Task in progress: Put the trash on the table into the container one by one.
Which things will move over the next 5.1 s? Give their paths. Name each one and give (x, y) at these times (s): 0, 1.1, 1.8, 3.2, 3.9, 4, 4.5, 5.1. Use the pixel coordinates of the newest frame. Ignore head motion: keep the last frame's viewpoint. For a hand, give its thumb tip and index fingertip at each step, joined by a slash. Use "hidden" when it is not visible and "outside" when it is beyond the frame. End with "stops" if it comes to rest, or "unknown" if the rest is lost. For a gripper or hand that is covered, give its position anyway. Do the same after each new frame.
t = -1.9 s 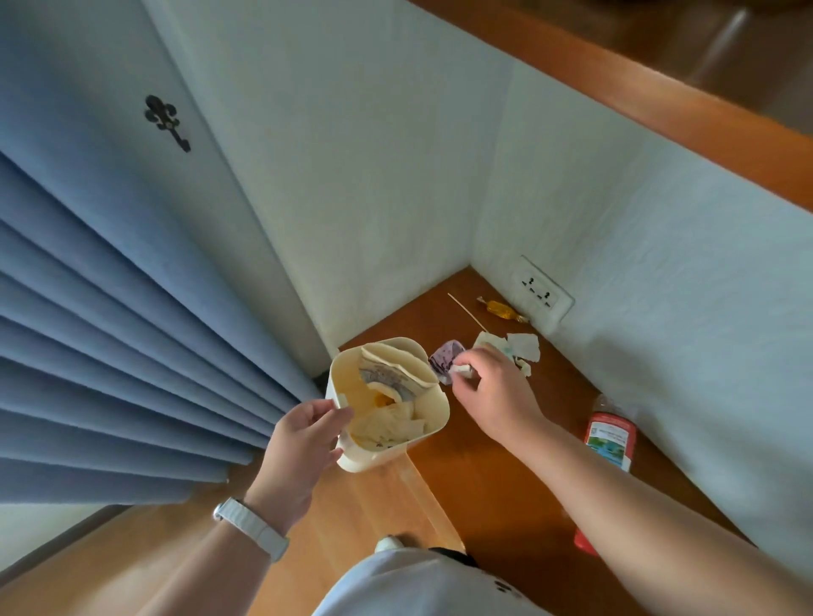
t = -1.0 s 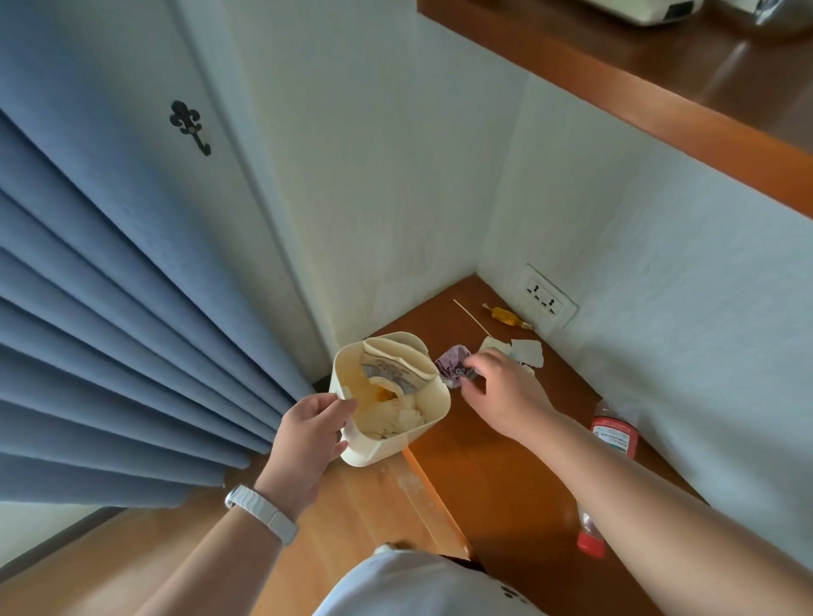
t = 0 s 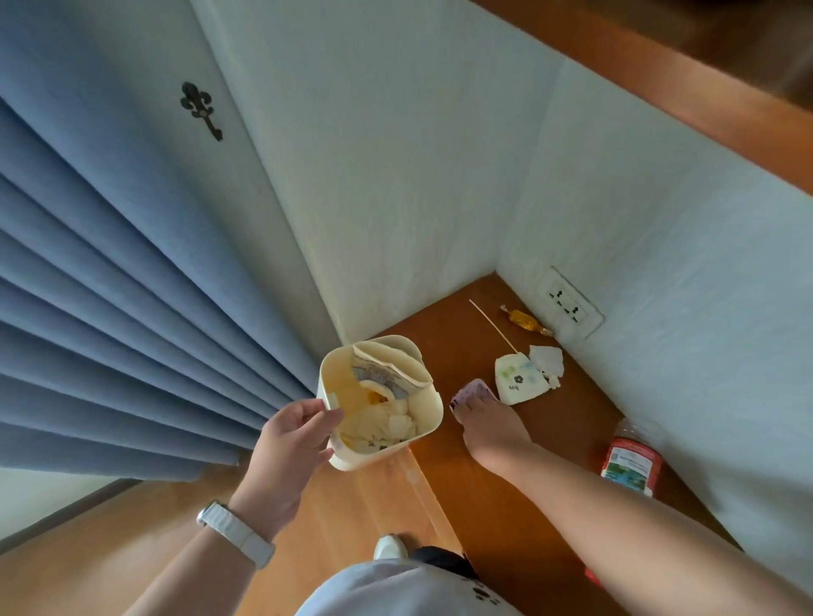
cream plastic bin: (380, 400) (372, 409) (399, 411) (401, 407) (381, 429) (379, 434) (423, 416) (440, 399)
purple wrapper: (471, 394) (344, 424) (379, 436) (385, 431) (365, 458) (365, 462) (409, 441) (426, 421)
printed folded tissue: (518, 378) (518, 378) (504, 378) (524, 385) (416, 413) (414, 420) (443, 414) (462, 394)
left hand: (337, 412)/(341, 414) (337, 429)/(341, 433) (355, 415)/(357, 418) (357, 413)/(359, 414) (338, 437)/(342, 438) (341, 442)/(342, 441) (387, 422)/(384, 422) (402, 406)/(399, 407)
right hand: (472, 420)/(454, 396) (361, 445)/(348, 443) (499, 389)/(498, 372) (534, 395)/(536, 376) (424, 400)/(432, 388) (420, 407)/(430, 396) (509, 394)/(519, 384) (547, 385)/(541, 366)

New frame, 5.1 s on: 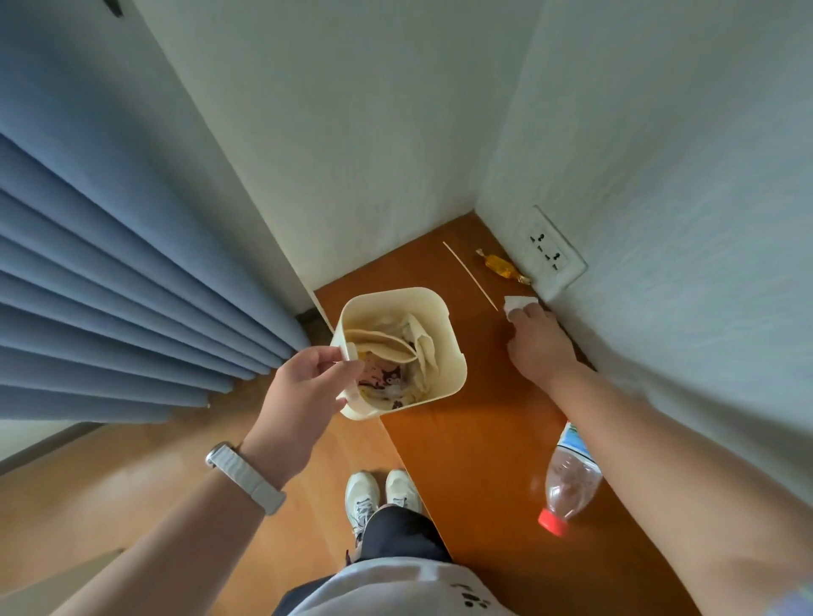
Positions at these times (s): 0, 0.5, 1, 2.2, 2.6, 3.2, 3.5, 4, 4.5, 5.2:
cream plastic bin: (400, 352) (414, 354) (424, 357) (379, 308) (376, 289) (372, 289) (362, 278) (355, 288) (375, 276) (376, 279)
purple wrapper: (382, 376) (394, 375) (412, 381) hidden hidden hidden hidden hidden hidden hidden
printed folded tissue: (423, 348) (446, 353) (467, 394) (401, 298) (396, 276) (392, 283) (378, 275) (366, 281) (389, 264) (394, 268)
white paper scrap: (518, 305) (507, 325) (464, 364) hidden hidden hidden hidden hidden hidden hidden
thin wooden stick: (470, 276) (470, 276) (470, 276) (470, 276) (463, 271) (485, 225) (454, 230) (405, 261) (423, 248) (429, 248)
orange wrapped candy: (500, 267) (500, 267) (500, 267) (500, 267) (500, 267) (500, 267) (500, 267) (500, 267) (500, 267) (477, 287)
left hand: (357, 359)/(355, 360) (369, 357)/(369, 356) (390, 357)/(389, 359) (333, 317)/(333, 318) (333, 298)/(334, 301) (325, 292)/(327, 293) (314, 279)/(325, 282) (310, 287)/(313, 287) (329, 276)/(330, 278) (328, 277)/(333, 278)
right hand: (519, 337)/(515, 317) (517, 339)/(507, 331) (477, 379)/(464, 358) (471, 284)/(478, 276) (472, 277)/(475, 275) (467, 229)/(469, 225) (430, 240)/(428, 236) (410, 251)/(416, 237) (479, 268)/(482, 244) (477, 299)/(478, 300)

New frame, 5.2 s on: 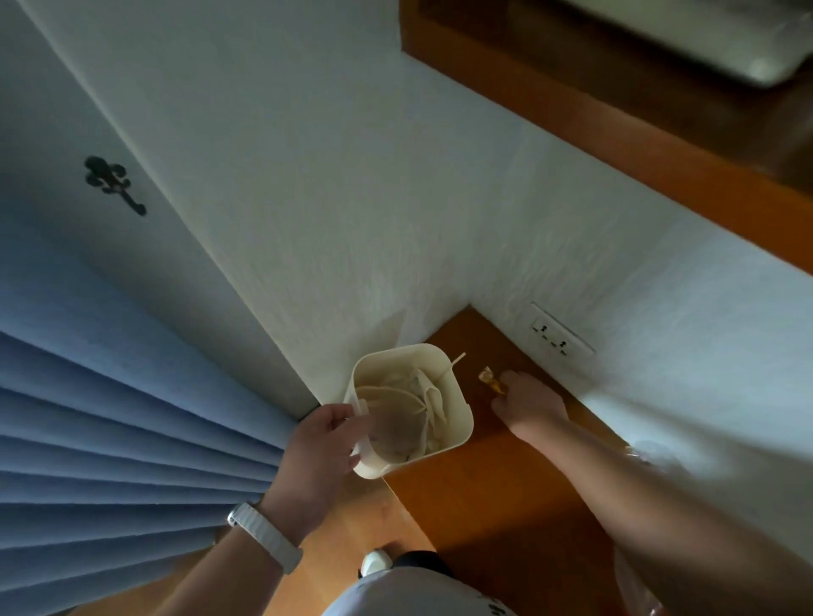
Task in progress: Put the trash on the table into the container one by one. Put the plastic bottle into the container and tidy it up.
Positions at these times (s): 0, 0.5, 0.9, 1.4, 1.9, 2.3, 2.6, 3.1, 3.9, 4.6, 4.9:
cream plastic bin: (409, 408) (407, 423) (402, 458) (448, 445) (518, 470) (542, 508) (545, 518) (538, 490) (548, 522) (534, 528) (534, 524)
purple wrapper: hidden hidden (393, 463) (431, 467) (497, 491) (520, 528) (522, 537) (519, 508) hidden hidden hidden
printed folded tissue: (432, 403) (435, 412) (452, 424) (474, 439) (550, 472) (575, 510) (577, 519) (568, 487) hidden hidden hidden
thin wooden stick: (451, 366) (471, 379) (489, 391) (514, 407) (587, 447) (618, 488) (619, 495) (605, 458) hidden hidden hidden
orange wrapped candy: (493, 381) (453, 349) (409, 377) (426, 402) (484, 422) (499, 447) (502, 453) hidden hidden hidden hidden
plastic bottle with red cap: (638, 559) (638, 559) (638, 559) (638, 559) (671, 554) (665, 541) (673, 544) outside outside outside outside
left hand: (364, 417)/(366, 415) (366, 415)/(367, 415) (369, 442)/(369, 442) (406, 435)/(402, 431) (475, 453)/(467, 450) (499, 488)/(491, 481) (503, 496)/(496, 494) (499, 470)/(488, 472) (516, 519)/(505, 503) (504, 517)/(497, 514) (509, 521)/(500, 521)
right hand: (500, 398)/(501, 399) (444, 388)/(446, 377) (397, 403)/(396, 382) (508, 413)/(506, 396) (634, 548)/(677, 521) (612, 573)/(666, 568) (641, 580)/(685, 583) outside outside/(689, 555) outside/(704, 574) outside/(660, 550)

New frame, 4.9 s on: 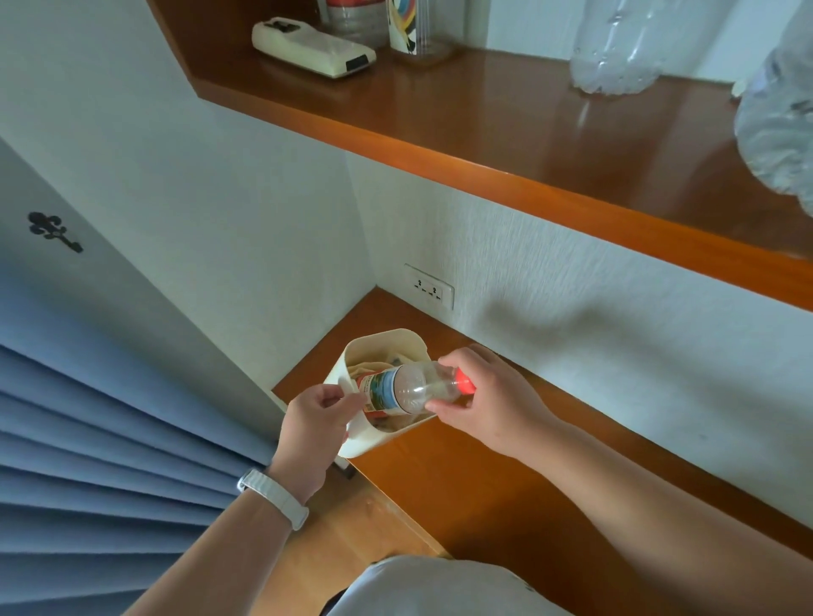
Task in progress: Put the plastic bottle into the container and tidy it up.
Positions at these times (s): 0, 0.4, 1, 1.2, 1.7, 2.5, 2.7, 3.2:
cream plastic bin: (379, 389) (367, 384) (381, 370) (371, 352) (352, 313) (352, 287) (355, 282) (358, 270)
plastic bottle with red cap: (410, 387) (400, 377) (395, 344) (369, 311) (319, 257) (309, 233) (312, 227) (317, 212)
left hand: (360, 389)/(354, 391) (347, 383)/(343, 386) (349, 367)/(352, 373) (345, 355)/(348, 357) (341, 329)/(347, 335) (361, 321)/(329, 290) (364, 312)/(330, 282) (369, 292)/(334, 271)
right hand: (428, 408)/(438, 368) (420, 404)/(427, 358) (413, 388)/(431, 343) (391, 366)/(412, 327) (363, 328)/(379, 292) (354, 311)/(388, 283) (359, 307)/(390, 278) (372, 295)/(396, 265)

